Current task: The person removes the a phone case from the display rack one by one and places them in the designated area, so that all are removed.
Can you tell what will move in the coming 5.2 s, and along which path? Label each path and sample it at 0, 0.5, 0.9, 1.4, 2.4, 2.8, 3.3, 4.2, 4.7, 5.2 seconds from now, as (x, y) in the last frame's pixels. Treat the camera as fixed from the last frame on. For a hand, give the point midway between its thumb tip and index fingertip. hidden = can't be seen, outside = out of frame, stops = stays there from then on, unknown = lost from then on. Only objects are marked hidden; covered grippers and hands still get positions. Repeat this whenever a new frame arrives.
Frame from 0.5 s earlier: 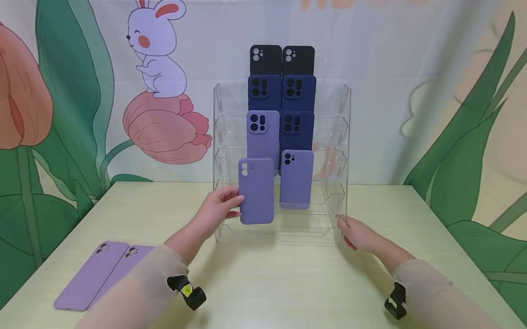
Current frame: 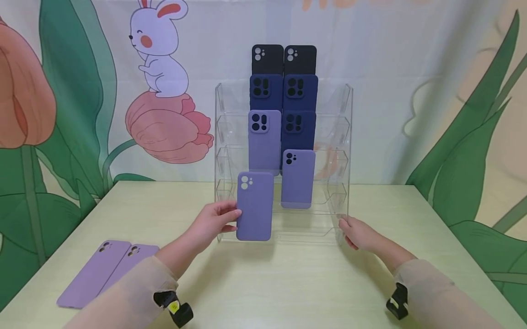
purple phone case with small camera cutout: (254, 207) (247, 222) (240, 233) (228, 247) (203, 271) (193, 277) (183, 280) (174, 284) (170, 281) (161, 280)
left hand: (245, 205) (238, 219) (231, 229) (221, 241) (198, 261) (190, 265) (179, 270) (178, 270) (193, 295) (182, 292)

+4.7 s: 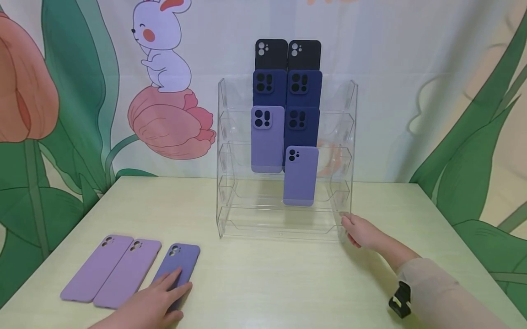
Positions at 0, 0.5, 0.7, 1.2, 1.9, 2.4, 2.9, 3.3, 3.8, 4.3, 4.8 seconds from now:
purple phone case with small camera cutout: (173, 277) (164, 275) (163, 276) (157, 267) stops
left hand: (195, 291) (184, 287) (184, 287) (210, 259) (266, 199) (278, 186) (283, 181) (288, 182) (286, 182) (287, 175) (288, 177)

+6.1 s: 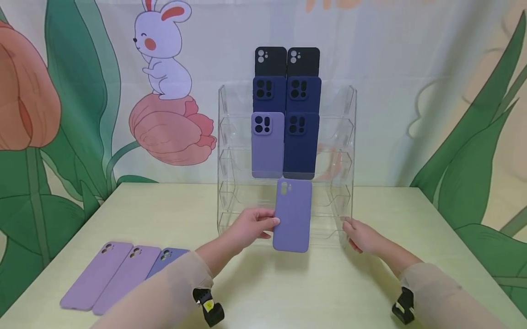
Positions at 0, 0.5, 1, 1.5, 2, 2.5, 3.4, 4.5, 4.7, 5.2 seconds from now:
purple phone case with small camera cutout: (292, 216) (287, 237) (275, 257) (259, 273) (235, 277) (221, 284) (207, 292) (200, 285) stops
left hand: (280, 215) (274, 233) (262, 250) (249, 264) (226, 268) (214, 274) (202, 273) (215, 291) (213, 289) (222, 241)

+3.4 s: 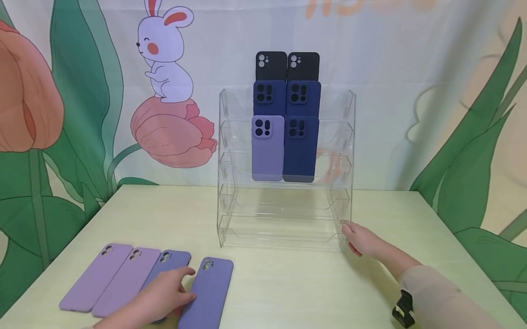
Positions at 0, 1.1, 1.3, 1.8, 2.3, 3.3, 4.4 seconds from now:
purple phone case with small camera cutout: (207, 294) (199, 286) (198, 285) (195, 288) stops
left hand: (202, 275) (215, 293) (213, 291) (222, 243) (235, 182) (253, 154) (259, 153)

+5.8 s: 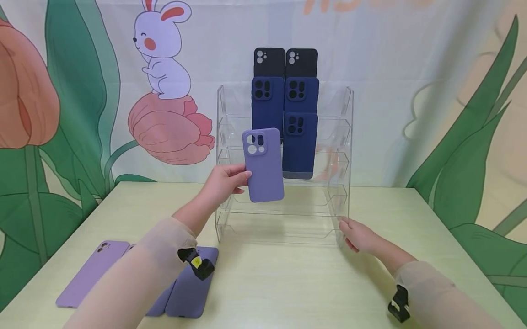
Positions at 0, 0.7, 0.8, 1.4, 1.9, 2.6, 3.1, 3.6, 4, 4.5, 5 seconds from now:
purple phone case with large camera cutout: (263, 165) (266, 200) (266, 205) (260, 227) (256, 244) (248, 267) (239, 279) (235, 288) (235, 292) (235, 291) (231, 287)
left hand: (254, 170) (255, 201) (255, 205) (249, 226) (245, 238) (239, 254) (234, 265) (228, 267) (230, 271) (244, 305) (236, 299)

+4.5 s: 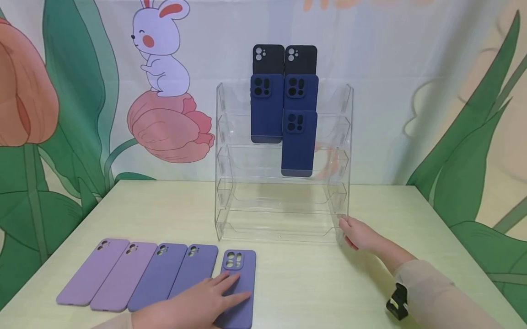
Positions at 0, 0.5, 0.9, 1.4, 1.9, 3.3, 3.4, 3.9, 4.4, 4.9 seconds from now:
left hand: (243, 303) (235, 297) (232, 295) (232, 273) (221, 207) (226, 208) stops
right hand: (333, 214) (333, 214) (333, 214) (332, 215) (333, 213) (345, 163) (340, 159) (320, 150) (311, 148) (304, 151)

